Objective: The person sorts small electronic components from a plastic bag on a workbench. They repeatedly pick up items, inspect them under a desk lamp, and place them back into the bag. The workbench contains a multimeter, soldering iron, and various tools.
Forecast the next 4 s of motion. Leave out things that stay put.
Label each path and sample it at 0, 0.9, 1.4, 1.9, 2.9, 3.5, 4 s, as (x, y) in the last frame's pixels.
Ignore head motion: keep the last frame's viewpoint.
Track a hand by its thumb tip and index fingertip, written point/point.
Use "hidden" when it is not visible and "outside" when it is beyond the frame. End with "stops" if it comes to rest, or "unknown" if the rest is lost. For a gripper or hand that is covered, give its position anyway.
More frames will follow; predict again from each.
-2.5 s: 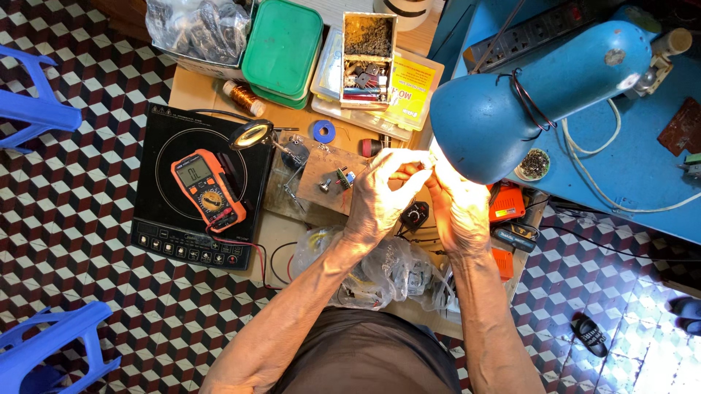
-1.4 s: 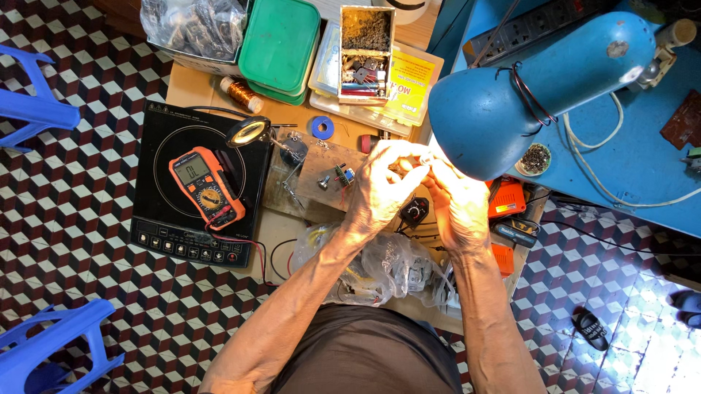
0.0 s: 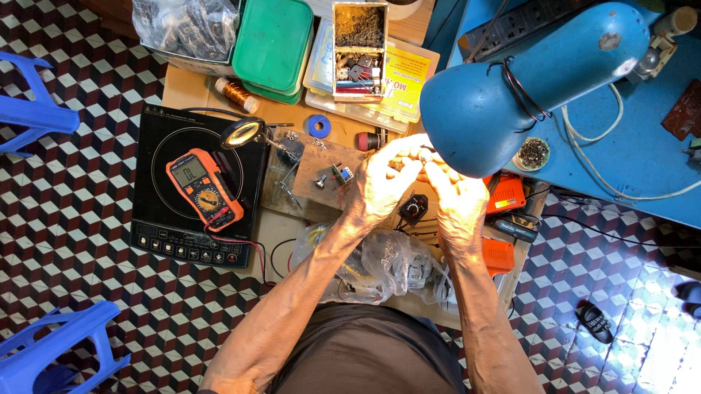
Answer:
small metal electronic component: (424, 154) (422, 157) (425, 159) (419, 167) (423, 171) (423, 178) (425, 180)
left hand: (419, 164)/(420, 139) (411, 162)/(419, 144) (416, 167)/(420, 148) (413, 179)/(414, 153) (416, 183)/(418, 160) (422, 189)/(425, 154) (417, 188)/(417, 161)
right hand: (430, 168)/(428, 153) (424, 170)/(424, 162) (426, 172)/(424, 165) (429, 177)/(431, 166) (435, 175)/(427, 176) (437, 179)/(419, 171) (436, 186)/(427, 183)

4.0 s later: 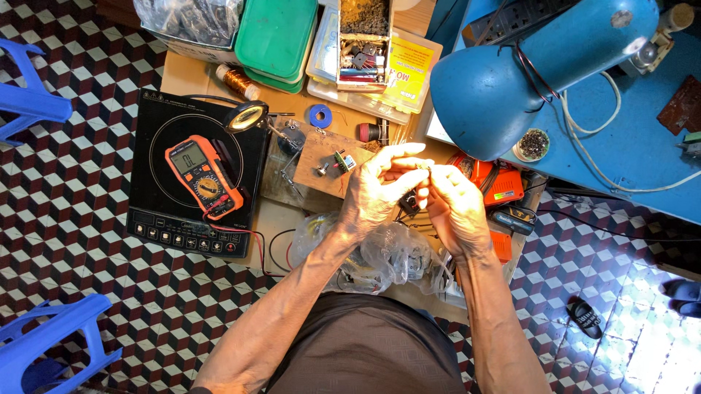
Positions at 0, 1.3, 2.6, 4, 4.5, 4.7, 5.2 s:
small metal electronic component: (427, 167) (443, 212) (363, 236) (340, 215) (327, 216) stops
left hand: (420, 174)/(420, 148) (441, 222)/(438, 202) (346, 233)/(358, 231) (328, 227)/(343, 212) (316, 211)/(333, 205) (319, 213)/(333, 208) (315, 217)/(328, 206)
right hand: (438, 174)/(429, 171) (438, 227)/(431, 224) (368, 247)/(368, 241) (344, 231)/(343, 226) (322, 238)/(332, 224) (319, 233)/(330, 223) (320, 232)/(329, 228)

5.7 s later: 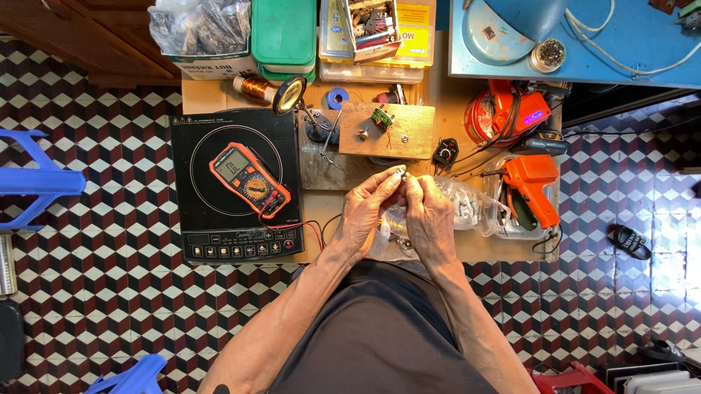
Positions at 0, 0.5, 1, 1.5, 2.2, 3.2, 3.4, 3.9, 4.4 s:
small metal electronic component: (403, 175) (402, 174) (401, 185) (394, 182) (378, 196) hidden hidden hidden hidden
clear plastic bag with yellow wires: (394, 232) (394, 232) (394, 232) (394, 232) (394, 232) (399, 217) stops
left hand: (394, 180)/(404, 171) (392, 181)/(403, 171) (395, 188)/(398, 177) (387, 181)/(393, 172) (382, 174)/(397, 186) (367, 208)/(354, 189) (368, 211)/(349, 216) (380, 211)/(369, 223) (374, 218)/(363, 227)
right hand: (411, 180)/(406, 193) (406, 184)/(390, 197) (397, 194)/(400, 194) (438, 214)/(441, 203) (444, 224)/(446, 230) (460, 186)/(451, 188) (456, 191)/(455, 187) (415, 222)/(414, 209) (384, 239)/(389, 234)

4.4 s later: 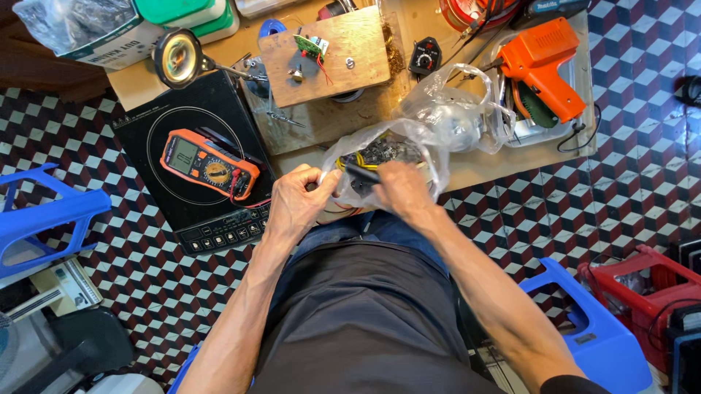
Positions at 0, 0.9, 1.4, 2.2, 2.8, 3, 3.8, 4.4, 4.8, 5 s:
clear plastic bag with yellow wires: (383, 164) (398, 188) (386, 187) stops
clear plastic bag of components: (458, 112) (455, 129) (458, 116) (363, 114) (342, 124) (347, 122) (354, 124) (359, 122) (354, 126) (354, 126)
white iMask pouch of parts: hidden hidden (457, 125) (366, 117) (388, 117) (410, 117) (426, 119) (462, 124) (452, 134) (444, 141)
left hand: (337, 178)/(331, 190) (370, 164)/(351, 164) (431, 120)/(423, 131) (331, 116)/(341, 110) (326, 121)/(333, 111) (331, 120)/(339, 112) (322, 122)/(327, 119) (381, 130)/(390, 119) (403, 120)/(406, 115) (429, 138)/(425, 124)
right hand: (379, 187)/(383, 180) (432, 132)/(432, 128) (482, 129)/(507, 98) (378, 121)/(374, 106) (396, 123)/(398, 94) (429, 123)/(424, 95) (443, 134)/(444, 99) (472, 145)/(483, 107) (473, 153)/(471, 111) (469, 154)/(461, 113)

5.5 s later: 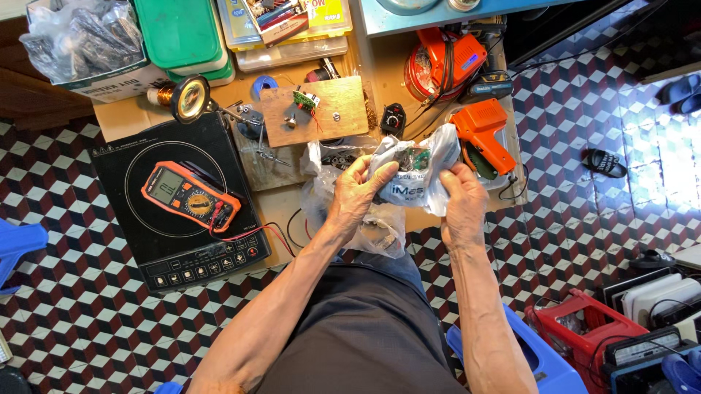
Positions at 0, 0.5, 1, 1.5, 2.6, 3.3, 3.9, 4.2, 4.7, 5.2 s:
white iMask pouch of parts: (414, 173) (416, 169) (414, 166) (411, 172) (394, 174) (376, 183) (397, 169) (403, 136) (428, 85) (455, 96)
left hand: (391, 168)/(392, 161) (374, 160)/(393, 159) (384, 166)/(378, 146) (392, 169)/(376, 145) (380, 178)/(392, 173) (364, 183)/(359, 180) (389, 170)/(397, 170) (392, 139)/(401, 140) (432, 110)/(422, 102) (476, 119)/(462, 103)
right hand: (442, 170)/(437, 158) (446, 168)/(441, 154) (450, 174)/(448, 167) (445, 174)/(441, 170) (402, 187)/(394, 181) (380, 201)/(372, 189) (410, 178)/(408, 172) (423, 147)/(417, 141) (443, 103)/(431, 103) (459, 91)/(450, 99)

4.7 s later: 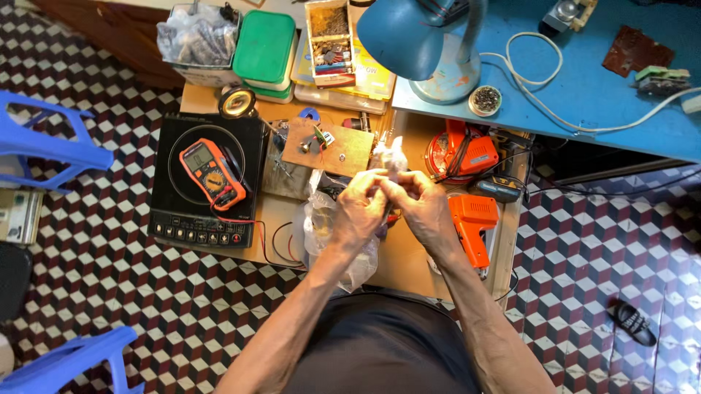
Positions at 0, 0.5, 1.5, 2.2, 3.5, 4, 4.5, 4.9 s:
white iMask pouch of parts: (390, 166) (411, 184) (422, 191) (414, 199) (419, 189) (412, 200) (404, 206) (396, 212)
left hand: (386, 187)/(385, 178) (415, 208)/(408, 191) (420, 209)/(422, 198) (398, 167)/(408, 174) (409, 206)/(407, 192) (402, 207)/(406, 200) (385, 204)/(383, 200) (371, 208)/(369, 205)
right hand: (393, 184)/(390, 181) (422, 182)/(414, 186) (420, 188)/(420, 197) (434, 184)/(430, 169) (428, 197)/(420, 194) (416, 208)/(408, 204) (411, 221)/(411, 225) (421, 220)/(424, 222)

